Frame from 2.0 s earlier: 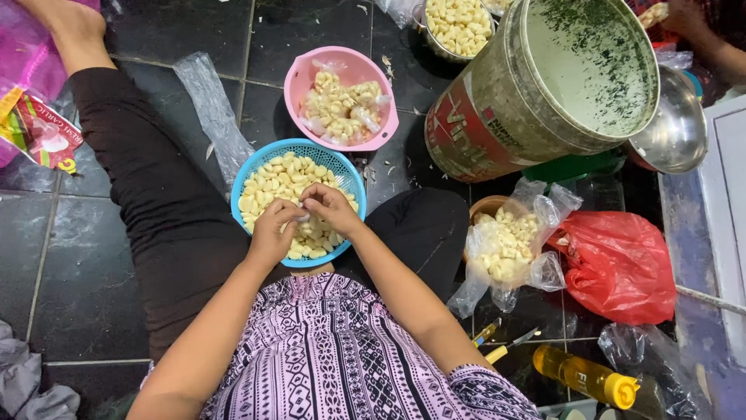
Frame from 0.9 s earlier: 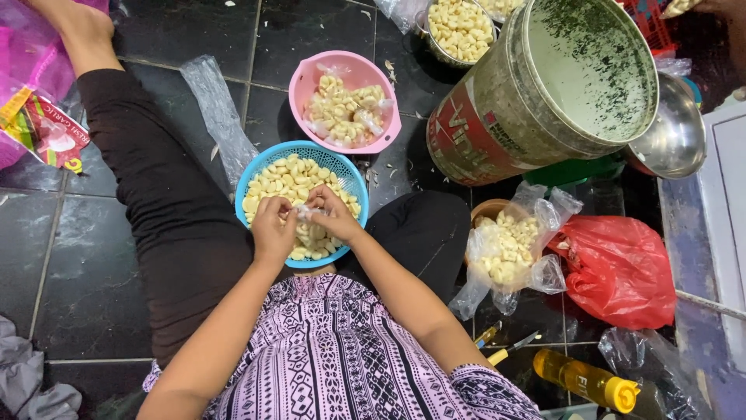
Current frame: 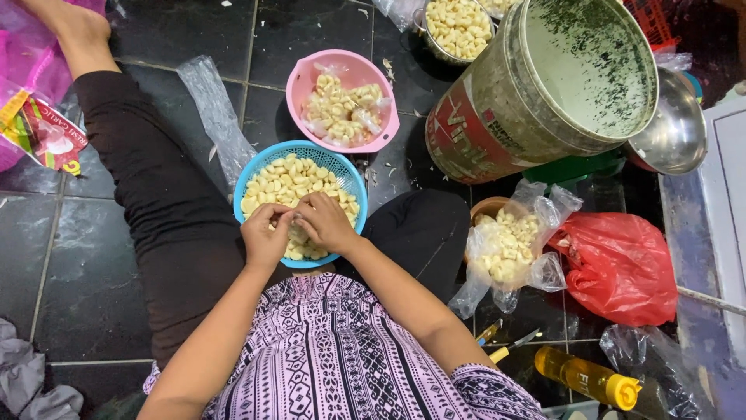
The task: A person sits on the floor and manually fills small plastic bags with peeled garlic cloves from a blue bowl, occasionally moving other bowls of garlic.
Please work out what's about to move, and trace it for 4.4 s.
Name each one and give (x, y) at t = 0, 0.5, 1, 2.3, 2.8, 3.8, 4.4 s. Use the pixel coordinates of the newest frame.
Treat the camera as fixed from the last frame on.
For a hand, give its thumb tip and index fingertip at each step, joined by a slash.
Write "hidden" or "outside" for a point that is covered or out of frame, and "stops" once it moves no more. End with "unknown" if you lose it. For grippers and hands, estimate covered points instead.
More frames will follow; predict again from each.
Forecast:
small clear bag of garlic: (298, 231) (311, 183) hidden hidden hidden hidden hidden
small clear bag of garlic: hidden (483, 257) (477, 254) (332, 233) (329, 238) (286, 204) (309, 226)
left hand: (293, 212)/(292, 211) (284, 208)/(283, 201) (276, 209)/(278, 205) (327, 247)/(331, 244) (327, 254)/(321, 247) (293, 214)/(300, 226) (305, 226)/(301, 224)
right hand: (294, 220)/(296, 214) (322, 171)/(322, 165) (466, 220)/(491, 195) (367, 218)/(384, 184) (336, 261)/(355, 227) (327, 238)/(330, 234) (313, 212)/(311, 213)

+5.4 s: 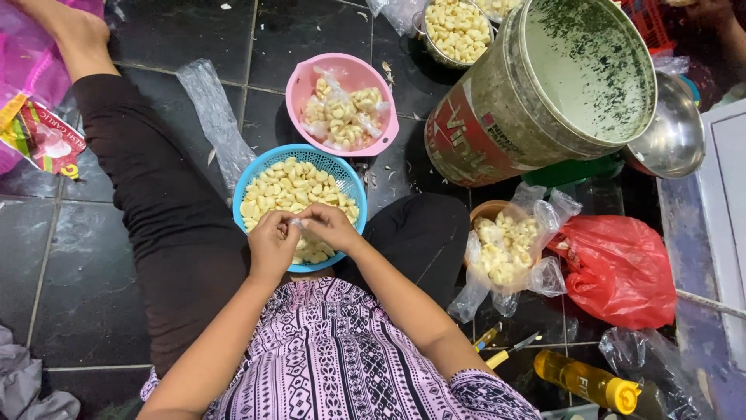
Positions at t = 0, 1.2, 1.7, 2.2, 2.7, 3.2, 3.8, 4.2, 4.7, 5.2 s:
small clear bag of garlic: hidden hidden hidden hidden (502, 265) (503, 266) (383, 242) (319, 258) (294, 279) (303, 274)
left hand: (292, 224)/(296, 219) (292, 213)/(295, 210) (304, 216)/(304, 216) (294, 216)/(293, 214) (280, 209)/(280, 205) (284, 206)/(284, 201) (377, 285)/(379, 229) (318, 265)/(323, 262) (320, 275)/(314, 280) (324, 257)/(311, 277)
right hand: (300, 220)/(294, 217) (307, 217)/(311, 199) (306, 208)/(304, 201) (296, 223)/(305, 221) (406, 155)/(416, 137) (462, 284)/(491, 259) (374, 274)/(363, 264) (448, 206)/(444, 198) (391, 242)/(388, 247) (371, 231)/(380, 233)

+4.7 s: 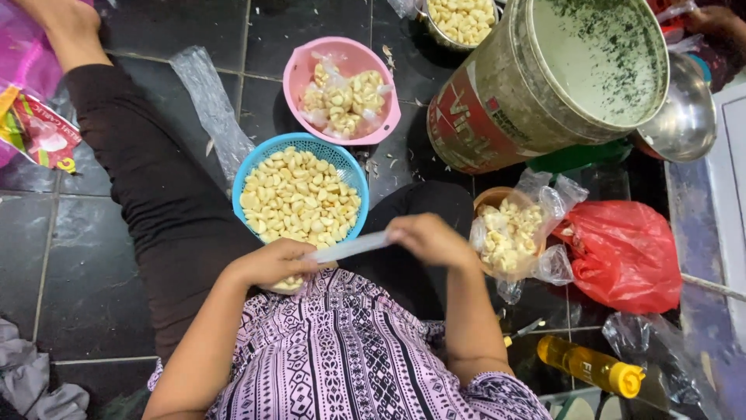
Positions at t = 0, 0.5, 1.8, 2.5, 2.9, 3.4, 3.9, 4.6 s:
small clear bag of garlic: (291, 275) (301, 269) (305, 195) (315, 221) (310, 227) stops
left hand: (320, 268)/(314, 273) (323, 250)/(310, 270) (311, 219)/(300, 224) (302, 225)/(302, 227) (297, 211)/(306, 215) (295, 214)/(302, 212) (288, 211)/(289, 199) (297, 209)/(298, 205)
right hand: (391, 234)/(388, 240) (370, 223)/(380, 224) (318, 218)/(322, 216) (312, 193)/(302, 198) (300, 204)/(302, 196) (299, 206)/(298, 197) (298, 204)/(296, 198) (299, 201)/(299, 204)

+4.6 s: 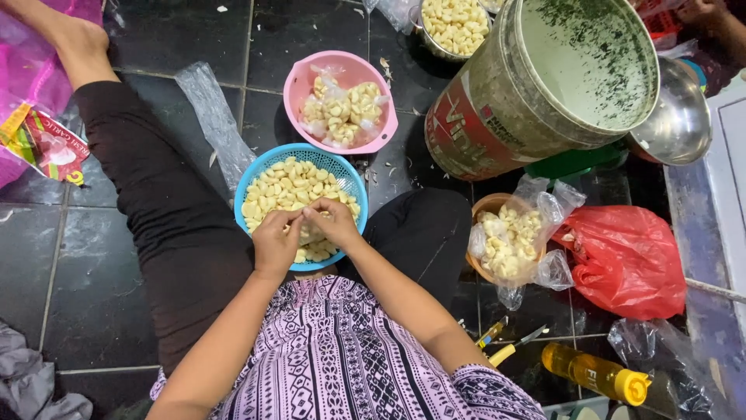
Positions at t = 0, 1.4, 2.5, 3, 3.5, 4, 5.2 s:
small clear bag of garlic: (308, 231) (309, 83) stops
small clear bag of garlic: hidden (520, 234) (310, 204) (321, 212) (328, 295) (294, 325) (331, 260)
small clear bag of garlic: hidden (525, 221) (304, 192) (282, 185) stops
left hand: (300, 217)/(301, 213) (272, 206)/(278, 205) (325, 230)/(312, 238) (349, 242)/(297, 200) (348, 292)/(351, 295) (322, 312)/(307, 319) (315, 264)/(313, 258)
right hand: (301, 209)/(302, 212) (539, 209)/(598, 220) (340, 201)/(333, 196) (324, 204)/(325, 208) (370, 168)/(361, 165) (328, 300)/(310, 273) (327, 253)/(335, 253)

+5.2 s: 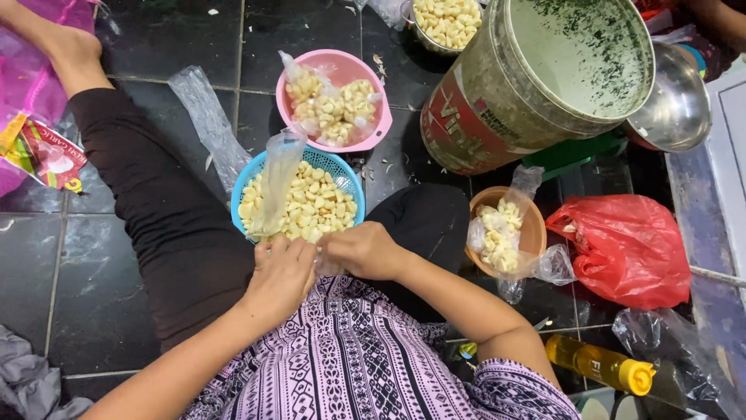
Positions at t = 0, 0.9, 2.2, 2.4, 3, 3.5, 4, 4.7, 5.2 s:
small clear bag of garlic: (326, 261) (322, 270) (317, 264) (317, 265) (309, 116) stops
small clear bag of garlic: (275, 187) (275, 187) (275, 187) (275, 187) (272, 197) (299, 231) (212, 191) (288, 217) (304, 235)
left hand: (312, 265)/(310, 260) (306, 258)/(303, 254) (313, 247)/(316, 249) (302, 235)/(303, 239) (286, 217)/(263, 197) (284, 218)/(310, 227) (207, 198)/(216, 209) (292, 233)/(294, 255) (300, 245)/(299, 243)
right hand: (322, 255)/(330, 255) (306, 260)/(305, 250) (314, 250)/(308, 243) (315, 243)/(319, 239) (279, 211)/(272, 193) (291, 266)/(305, 248) (353, 243)/(353, 255) (319, 249)/(316, 244) (310, 228)/(309, 230)

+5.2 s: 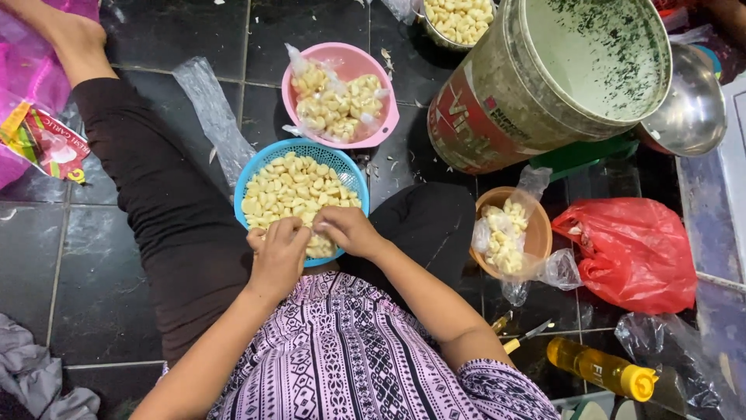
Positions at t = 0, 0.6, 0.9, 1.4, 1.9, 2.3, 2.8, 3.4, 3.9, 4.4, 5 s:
left hand: (304, 242)/(303, 240) (304, 250)/(314, 246) (311, 253)/(317, 249) (299, 241)/(305, 232) (296, 231)/(299, 223) (295, 231)/(291, 223) (302, 232)/(302, 221) (305, 232)/(305, 231) (305, 233)/(303, 224) (297, 232)/(300, 228) (295, 229)/(295, 226)
right hand: (316, 226)/(314, 227) (314, 226)/(304, 228) (305, 233)/(305, 223) (305, 240)/(304, 234) (312, 230)/(307, 229) (311, 233)/(319, 223) (314, 227)/(319, 223) (318, 221)/(317, 212) (315, 225)/(316, 215) (307, 231)/(310, 221) (307, 232)/(311, 220)

